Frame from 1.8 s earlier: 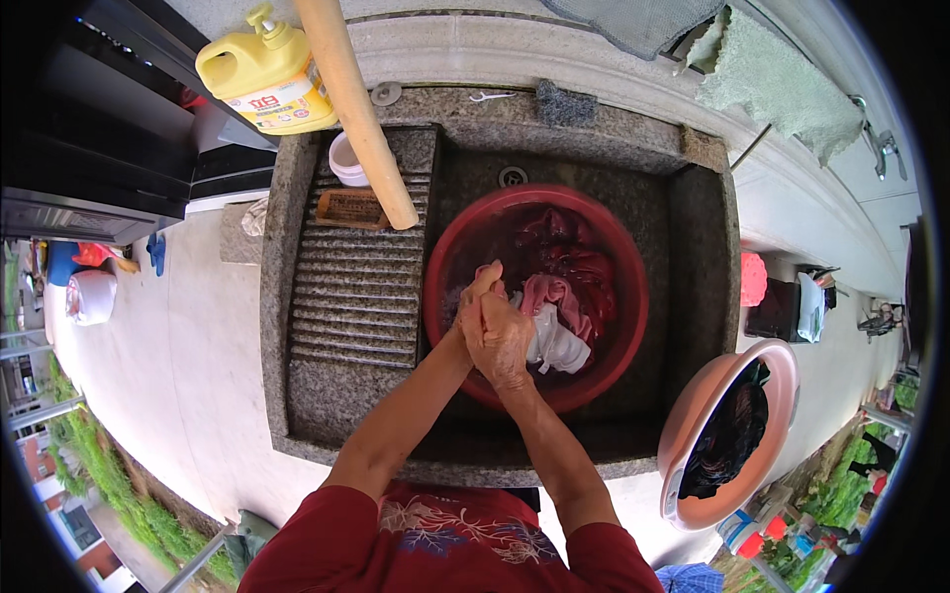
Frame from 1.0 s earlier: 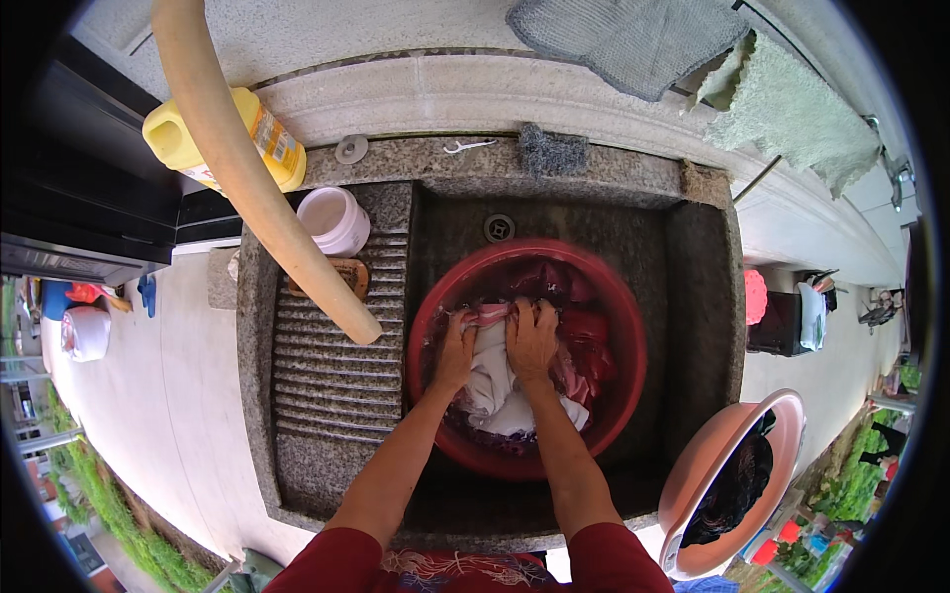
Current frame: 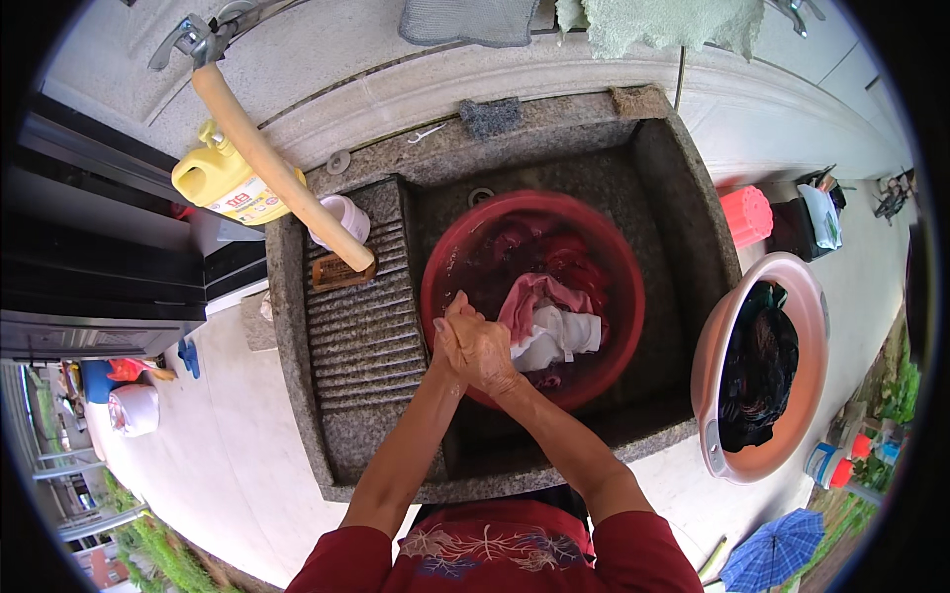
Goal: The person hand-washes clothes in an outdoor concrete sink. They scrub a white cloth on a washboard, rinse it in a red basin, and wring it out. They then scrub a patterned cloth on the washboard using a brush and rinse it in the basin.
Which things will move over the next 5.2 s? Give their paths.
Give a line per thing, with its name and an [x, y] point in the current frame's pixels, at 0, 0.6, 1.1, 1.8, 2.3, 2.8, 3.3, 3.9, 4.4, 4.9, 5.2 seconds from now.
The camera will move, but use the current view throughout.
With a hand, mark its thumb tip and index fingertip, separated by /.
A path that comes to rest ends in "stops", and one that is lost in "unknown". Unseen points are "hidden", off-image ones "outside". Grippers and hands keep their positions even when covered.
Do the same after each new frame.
white shirt with pink sleeves: [543, 325] [542, 323] [526, 338] [516, 323] [532, 319] [525, 340] [521, 338] [514, 331] [495, 332] [512, 324] [513, 341]
left hand: [454, 301]/[471, 299] [476, 339]/[471, 329] [488, 311]/[488, 298] [487, 294]/[474, 292] [465, 266]/[482, 272] [457, 306]/[476, 308] [469, 302]/[487, 309] [468, 303]/[454, 297] [432, 308]/[422, 307] [458, 285]/[453, 281] [487, 295]/[476, 293]
right hand: [444, 313]/[458, 325] [492, 295]/[496, 277] [563, 294]/[561, 285] [564, 287]/[567, 284] [472, 314]/[474, 306] [427, 322]/[447, 336] [508, 270]/[518, 285] [568, 290]/[569, 281] [541, 296]/[546, 285] [572, 274]/[575, 272] [546, 308]/[544, 302]

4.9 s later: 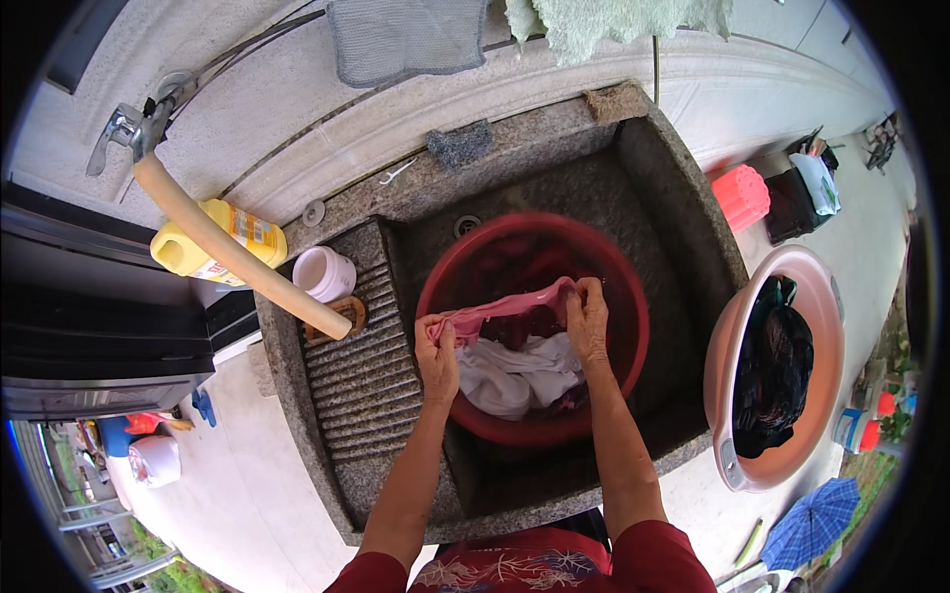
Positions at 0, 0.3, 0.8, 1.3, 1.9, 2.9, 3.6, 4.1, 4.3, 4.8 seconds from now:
white shirt with pink sleeves: [512, 356] [517, 369] [523, 369] [535, 368] [515, 356] [517, 349] [504, 368] [516, 355] [501, 348] [493, 378]
left hand: [452, 324]/[447, 320] [485, 326]/[474, 325] [429, 333]/[460, 335] [460, 343]/[482, 350] [463, 312]/[467, 309] [467, 315]/[459, 309] [471, 354]/[493, 354] [477, 345]/[485, 343] [463, 352]/[455, 342] [475, 364]/[497, 360]
right hand: [569, 295]/[572, 292] [548, 331]/[545, 325] [423, 385]/[437, 382] [466, 341]/[484, 349] [547, 311]/[544, 303] [600, 250]/[613, 247] [448, 441]/[444, 420] [529, 294]/[542, 283] [529, 342]/[534, 320] [417, 419]/[422, 410]

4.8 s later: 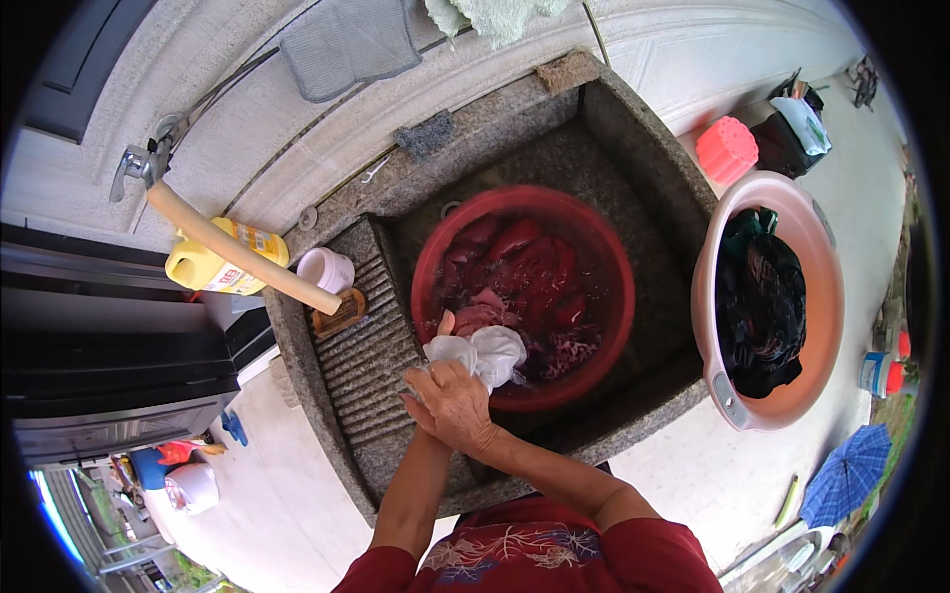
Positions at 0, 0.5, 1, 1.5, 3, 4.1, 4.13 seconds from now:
white shirt with pink sleeves: [479, 345] [510, 331] [467, 319] [464, 341] [512, 306] [479, 349] [470, 343]
left hand: [463, 336]/[485, 330] [499, 361]/[482, 330] [441, 313]/[450, 277] [426, 306]/[463, 302] [476, 318]/[473, 310] [480, 322]/[495, 314] [473, 327]/[489, 317]
right hand: [410, 390]/[414, 381] [511, 272]/[522, 270] [496, 325]/[491, 297] [418, 390]/[425, 375] [530, 285]/[534, 270] [479, 312]/[490, 314] [462, 327]/[474, 327]

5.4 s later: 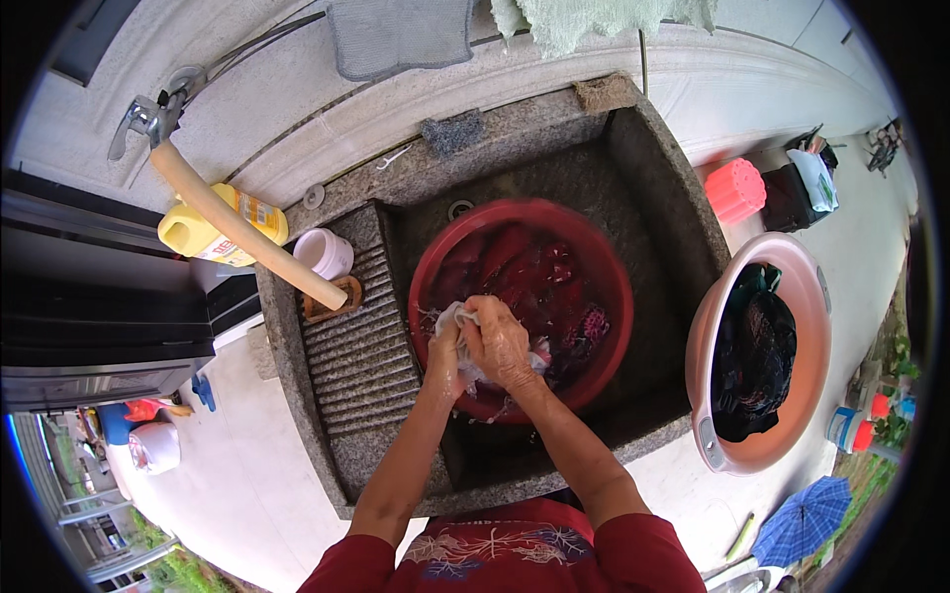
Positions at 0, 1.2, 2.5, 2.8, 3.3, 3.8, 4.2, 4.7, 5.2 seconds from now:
white shirt with pink sleeves: [472, 341] [488, 370] [502, 310] [523, 340] [482, 349] [485, 336] [475, 357] [485, 318] [478, 317]
left hand: [449, 316]/[467, 312] [373, 406]/[375, 361] [428, 303]/[467, 295] [473, 327]/[494, 327] [424, 324]/[437, 318] [447, 318]/[486, 325] [463, 323]/[487, 315] [453, 335]/[453, 334] [465, 334]/[481, 332]
right hand: [468, 322]/[473, 306] [712, 278]/[714, 253] [479, 311]/[483, 298] [470, 306]/[485, 325] [499, 320]/[514, 304] [449, 372]/[462, 360] [454, 303]/[470, 318] [544, 297]/[557, 291] [502, 336]/[515, 326]

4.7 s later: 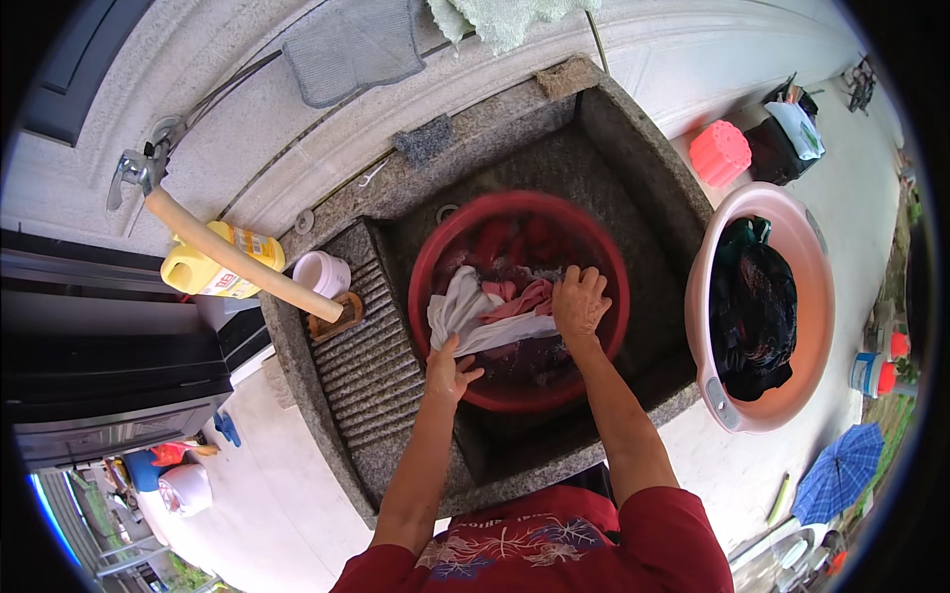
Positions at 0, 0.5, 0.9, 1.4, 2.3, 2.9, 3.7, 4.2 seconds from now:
white shirt with pink sleeves: [487, 314] [480, 314] [464, 325] [494, 315] [488, 304] [489, 332] [499, 324] [509, 339]
left hand: [458, 335]/[459, 334] [468, 332]/[486, 329] [451, 326]/[473, 316] [436, 315]/[453, 304] [464, 338]/[478, 356] [485, 358]/[483, 358] [429, 305]/[459, 301] [465, 334]/[476, 338]
right hand: [541, 285]/[553, 278] [505, 329]/[516, 317] [450, 316]/[466, 323] [546, 277]/[554, 280] [517, 301]/[515, 302] [531, 305]/[542, 300] [554, 295]/[558, 286] [462, 332]/[470, 339]

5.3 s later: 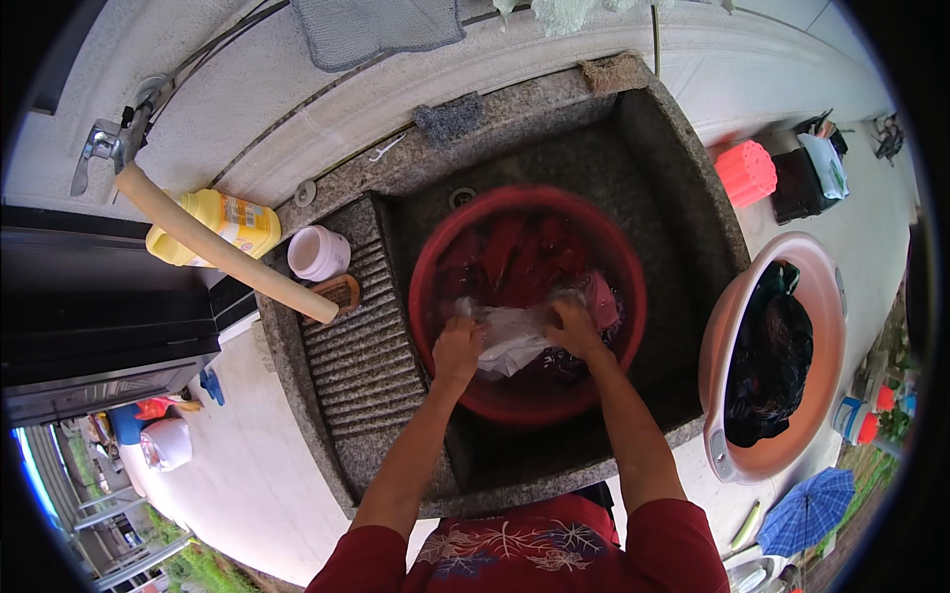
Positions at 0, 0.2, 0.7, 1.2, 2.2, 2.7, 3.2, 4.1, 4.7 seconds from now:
white shirt with pink sleeves: [515, 335] [512, 335] [519, 346] [512, 348] [521, 355] [516, 334] [488, 396] [512, 322] [545, 416]
left hand: [478, 334]/[472, 328] [465, 324]/[462, 327] [467, 309]/[484, 324] [462, 324]/[463, 323] [494, 326]/[490, 312] [453, 298]/[446, 301] [345, 337]/[275, 268] [501, 366]/[494, 354] [534, 487]/[544, 410]
right hand: [546, 329]/[547, 309] [551, 337]/[551, 317] [453, 343]/[473, 341] [564, 318]/[569, 312] [553, 310]/[555, 297] [560, 287]/[563, 278] [660, 339]/[677, 260] [546, 358]/[546, 346] [511, 424]/[563, 334]

